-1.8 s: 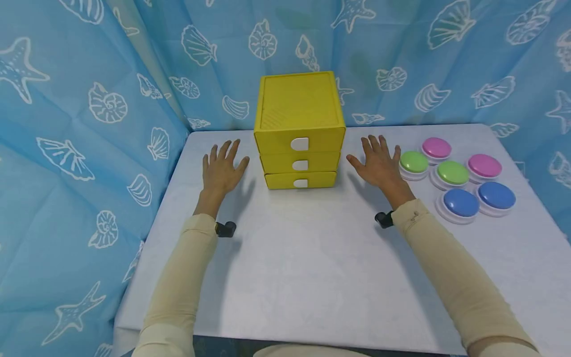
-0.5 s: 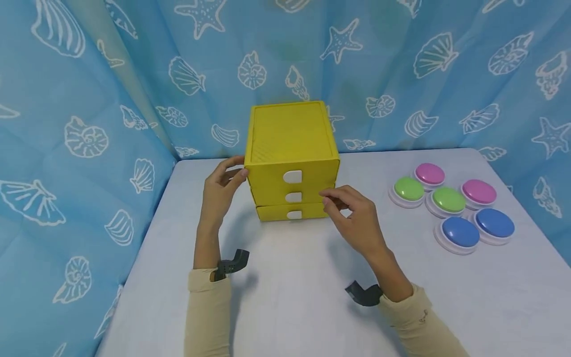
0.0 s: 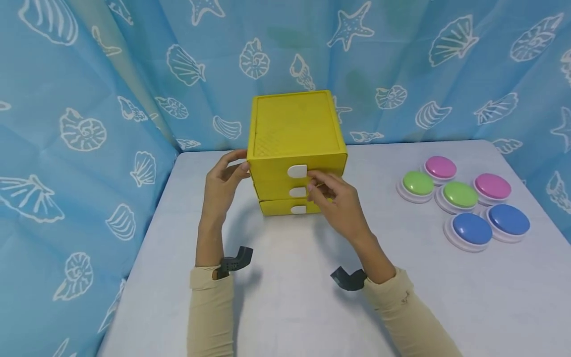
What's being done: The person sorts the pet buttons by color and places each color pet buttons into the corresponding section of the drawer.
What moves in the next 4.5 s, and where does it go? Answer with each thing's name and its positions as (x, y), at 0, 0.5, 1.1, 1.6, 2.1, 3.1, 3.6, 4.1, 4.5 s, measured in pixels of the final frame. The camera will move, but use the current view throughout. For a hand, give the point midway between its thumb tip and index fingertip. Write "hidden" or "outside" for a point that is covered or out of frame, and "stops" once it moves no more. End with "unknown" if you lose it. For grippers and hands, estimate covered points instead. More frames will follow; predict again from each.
yellow drawer with white handle: (297, 169) (297, 169) (298, 173) (299, 176) (299, 178) (299, 181) stops
right hand: (311, 179) (309, 177) (309, 182) (311, 186) (311, 190) (311, 200) (312, 203) (312, 208) (313, 209)

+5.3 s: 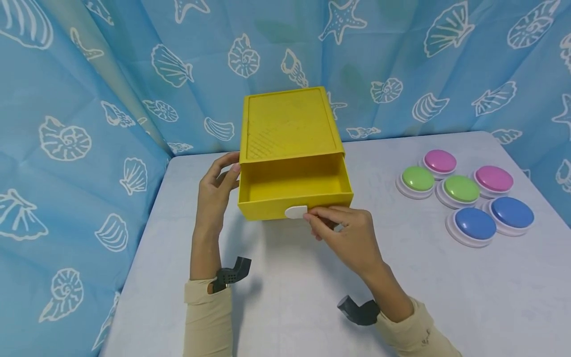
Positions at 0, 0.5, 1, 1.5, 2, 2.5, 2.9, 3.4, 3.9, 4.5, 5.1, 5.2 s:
blue pet button: (473, 226) (473, 226) (473, 226) (473, 226) (473, 226) (474, 224) (462, 219) (435, 192) (382, 167) (304, 171) (277, 174) (276, 175)
right hand: (309, 218) (310, 222) (312, 228) (391, 215) (477, 222) (479, 225) (468, 218) (439, 194) (387, 172) (311, 176) (284, 179) (282, 180)

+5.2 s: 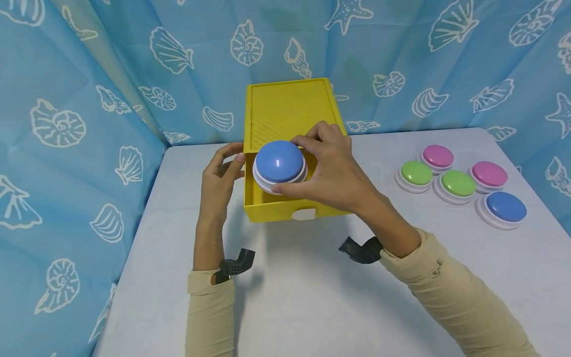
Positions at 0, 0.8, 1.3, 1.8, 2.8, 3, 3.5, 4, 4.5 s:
blue pet button: (280, 167) (275, 189) stops
blue pet button: (504, 208) (504, 208) (504, 208) (504, 208) (506, 206) (506, 208) (511, 214) (492, 195) (447, 179)
right hand: (288, 171) (280, 171) (324, 164) (394, 172) (507, 204) (509, 208) (518, 216) (496, 198) (451, 183)

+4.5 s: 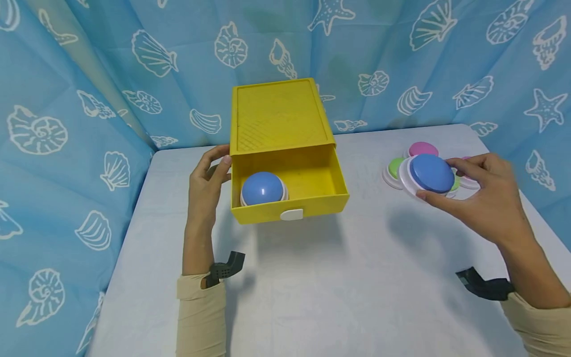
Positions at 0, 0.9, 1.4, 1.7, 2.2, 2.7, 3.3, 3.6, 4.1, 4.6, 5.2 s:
blue pet button: (429, 176) (358, 164) (324, 166) (315, 170) (307, 176) stops
right hand: (433, 179) (366, 168) (334, 168) (327, 169) (328, 203) (302, 223) (303, 218) (304, 216) (303, 213) (302, 209) (301, 204)

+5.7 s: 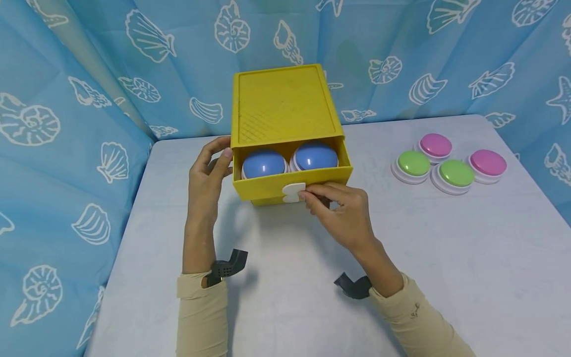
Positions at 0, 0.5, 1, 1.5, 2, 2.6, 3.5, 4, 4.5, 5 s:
yellow drawer with white handle: (291, 173) (290, 170) (290, 168) (290, 167) (290, 165) (289, 160) (288, 156) stops
right hand: (306, 196) (305, 192) (304, 189) (303, 184) (303, 180) (301, 173) (301, 170) (299, 186) (303, 194) (305, 206)

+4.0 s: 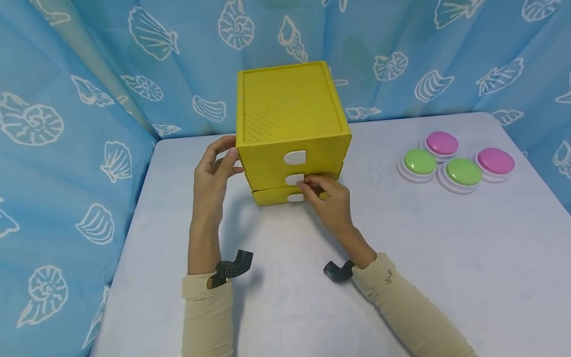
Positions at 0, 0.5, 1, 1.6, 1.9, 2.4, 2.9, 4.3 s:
yellow drawer with white handle: (294, 178) (296, 183) (297, 188) (300, 195) (300, 197) (302, 203) stops
right hand: (304, 185) (308, 194) (310, 206) (313, 220) (314, 226) (317, 237) (319, 243) (418, 171)

